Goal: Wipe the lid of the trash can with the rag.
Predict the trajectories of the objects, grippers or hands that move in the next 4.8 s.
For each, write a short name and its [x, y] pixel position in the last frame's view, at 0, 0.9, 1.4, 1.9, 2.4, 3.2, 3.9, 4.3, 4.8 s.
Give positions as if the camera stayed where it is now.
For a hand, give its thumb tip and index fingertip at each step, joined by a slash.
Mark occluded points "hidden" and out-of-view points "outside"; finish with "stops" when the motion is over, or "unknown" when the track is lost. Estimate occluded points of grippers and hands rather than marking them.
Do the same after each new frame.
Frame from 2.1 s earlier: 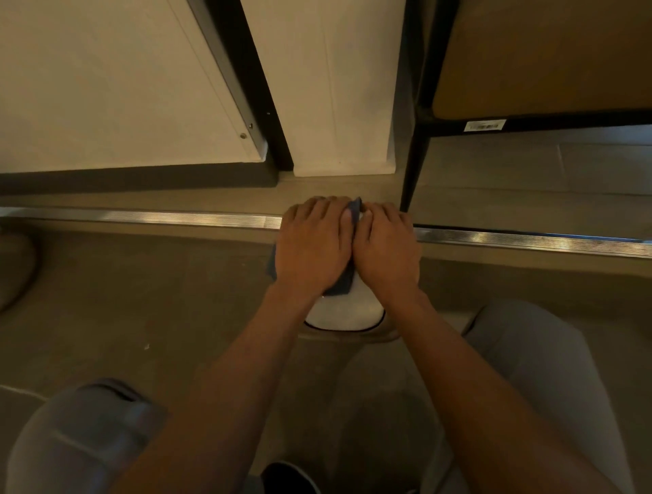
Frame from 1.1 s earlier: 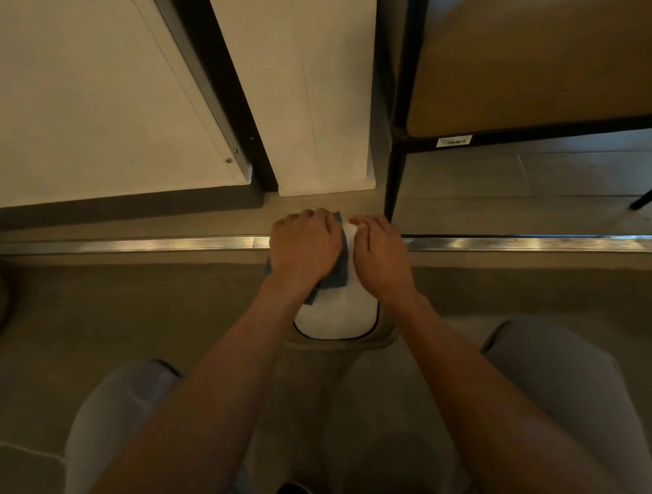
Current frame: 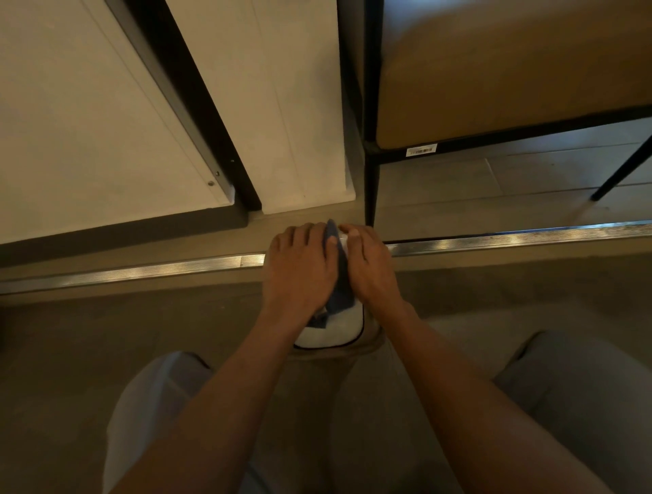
blue rag: [331, 277] [326, 277] [353, 274] [342, 270] [352, 279] [360, 270] [362, 281] [356, 291] [367, 272]
left hand: [333, 239]/[322, 232] [278, 237]/[292, 235] [291, 238]/[298, 229] [295, 241]/[301, 232] [294, 241]/[299, 232] [290, 240]/[295, 232] [291, 238]/[297, 229] [286, 239]/[294, 230] [279, 242]/[292, 232]
right hand: [355, 231]/[341, 232] [331, 230]/[330, 234] [360, 227]/[342, 227] [352, 224]/[344, 240] [353, 221]/[340, 231] [343, 218]/[332, 227] [360, 221]/[342, 221] [358, 229]/[350, 220] [357, 216]/[338, 217]

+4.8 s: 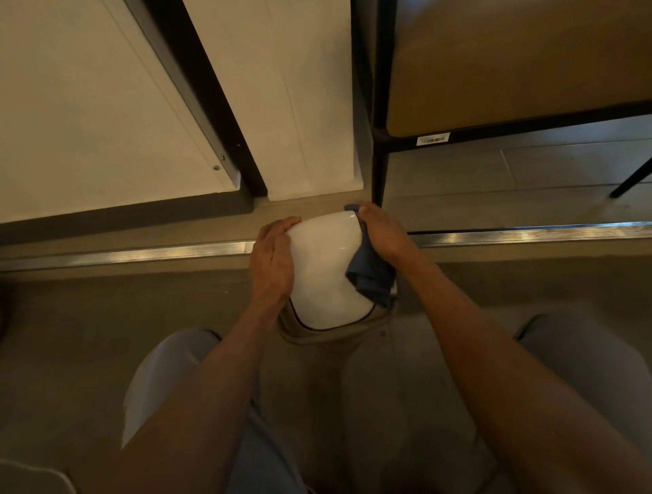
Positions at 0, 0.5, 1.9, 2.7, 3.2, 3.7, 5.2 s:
blue rag: [371, 265] [373, 293] [359, 275] [374, 266] [374, 270] [379, 263] [380, 299]
small trash can with white lid: [328, 275] [328, 280] [330, 280] [335, 277] [334, 281] [340, 280] [341, 280]
left hand: [282, 232]/[296, 221] [283, 233]/[300, 223] [286, 237]/[298, 225] [291, 234]/[298, 221] [297, 232]/[308, 220] [312, 232]/[323, 217] [313, 233]/[321, 217]
right hand: [362, 208]/[343, 208] [363, 234]/[363, 214] [342, 215]/[338, 220] [366, 204]/[345, 210] [369, 208]/[350, 216] [368, 204]/[351, 218] [399, 240]/[389, 237]

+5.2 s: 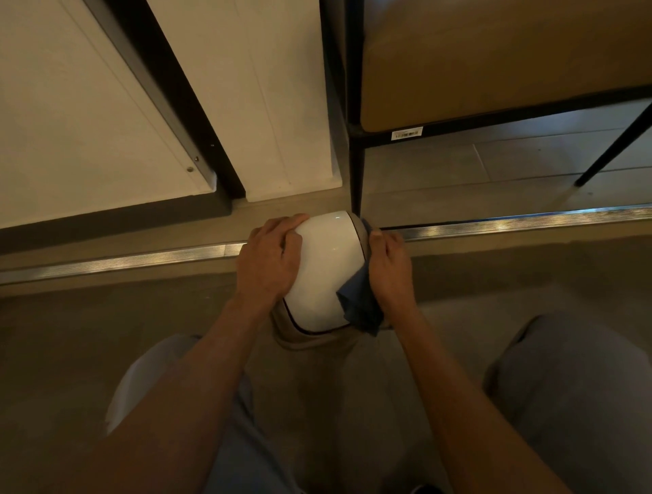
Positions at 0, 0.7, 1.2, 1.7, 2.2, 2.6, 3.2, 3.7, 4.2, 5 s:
blue rag: [363, 293] [363, 342] [383, 282] [379, 283] [369, 271] [351, 259] [339, 262] [317, 265] [336, 263] [300, 272]
left hand: [292, 230]/[300, 214] [291, 231]/[301, 215] [292, 228]/[300, 213] [289, 227]/[299, 211] [290, 228]/[299, 213] [280, 231]/[285, 220] [272, 233]/[279, 222] [266, 234]/[273, 219] [314, 210]/[309, 199] [263, 237]/[267, 223]
right hand: [378, 233]/[369, 232] [385, 312]/[389, 288] [374, 225]/[362, 217] [369, 222]/[358, 216] [345, 211]/[333, 207] [326, 207]/[329, 219] [309, 214]/[310, 217] [305, 211]/[294, 195] [337, 204]/[330, 187] [332, 208]/[321, 212]

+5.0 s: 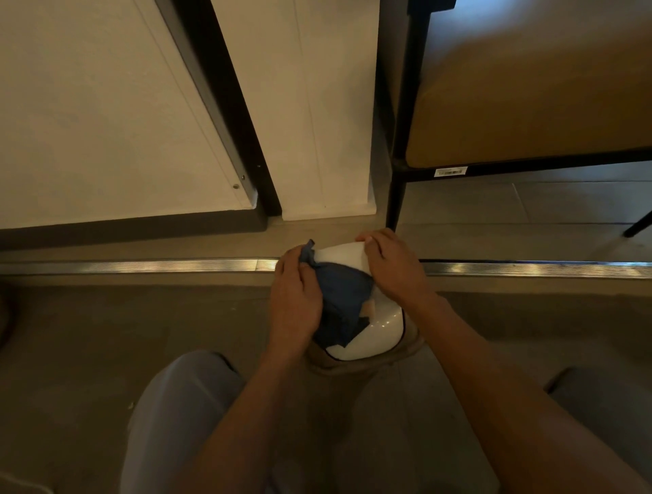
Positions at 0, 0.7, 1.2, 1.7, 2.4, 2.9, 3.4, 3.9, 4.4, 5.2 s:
blue rag: [334, 297] [325, 286] [340, 293] [341, 334] [379, 331] [385, 330] [367, 333] [316, 317] [316, 313] [328, 285]
left hand: [303, 260]/[307, 246] [316, 236]/[320, 251] [330, 250]/[323, 239] [331, 369]/[351, 334] [376, 354]/[378, 337] [381, 357]/[392, 332] [366, 370]/[369, 352] [317, 330]/[325, 301] [314, 279]/[312, 256] [313, 235]/[315, 241]

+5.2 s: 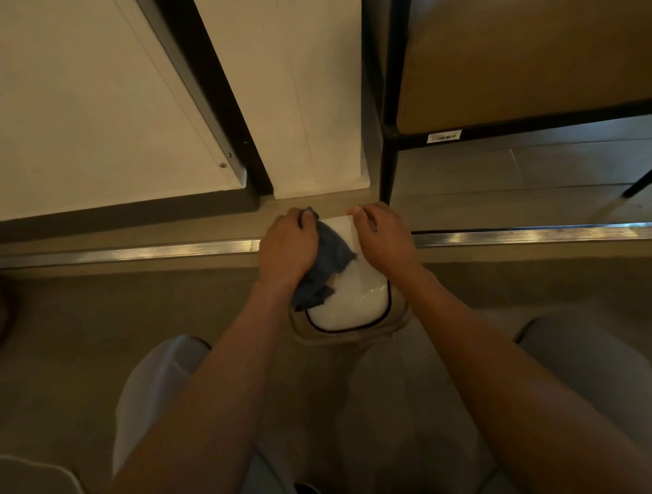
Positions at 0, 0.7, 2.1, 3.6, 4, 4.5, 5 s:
blue rag: [321, 261] [332, 261] [319, 270] [331, 257] [315, 256] [315, 298] [315, 300]
left hand: [303, 210]/[306, 217] [323, 218]/[316, 217] [325, 246]/[315, 222] [335, 206]/[328, 216] [301, 210]/[304, 218] [287, 261]/[277, 248] [293, 270]/[278, 255]

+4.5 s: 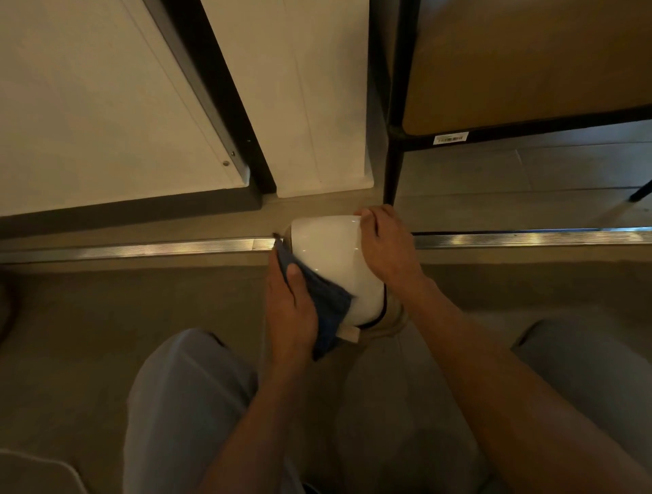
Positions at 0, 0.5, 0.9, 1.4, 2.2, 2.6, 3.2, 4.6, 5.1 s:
blue rag: [318, 300] [318, 303] [318, 257] [314, 254] [318, 309] [314, 311] [313, 321] [317, 250] [324, 251]
left hand: [291, 263]/[280, 250] [296, 272]/[282, 256] [313, 205]/[315, 215] [325, 205]/[324, 221] [300, 288]/[273, 275] [300, 301]/[275, 279] [300, 315]/[270, 307] [318, 205]/[321, 216] [338, 222]/[334, 207]

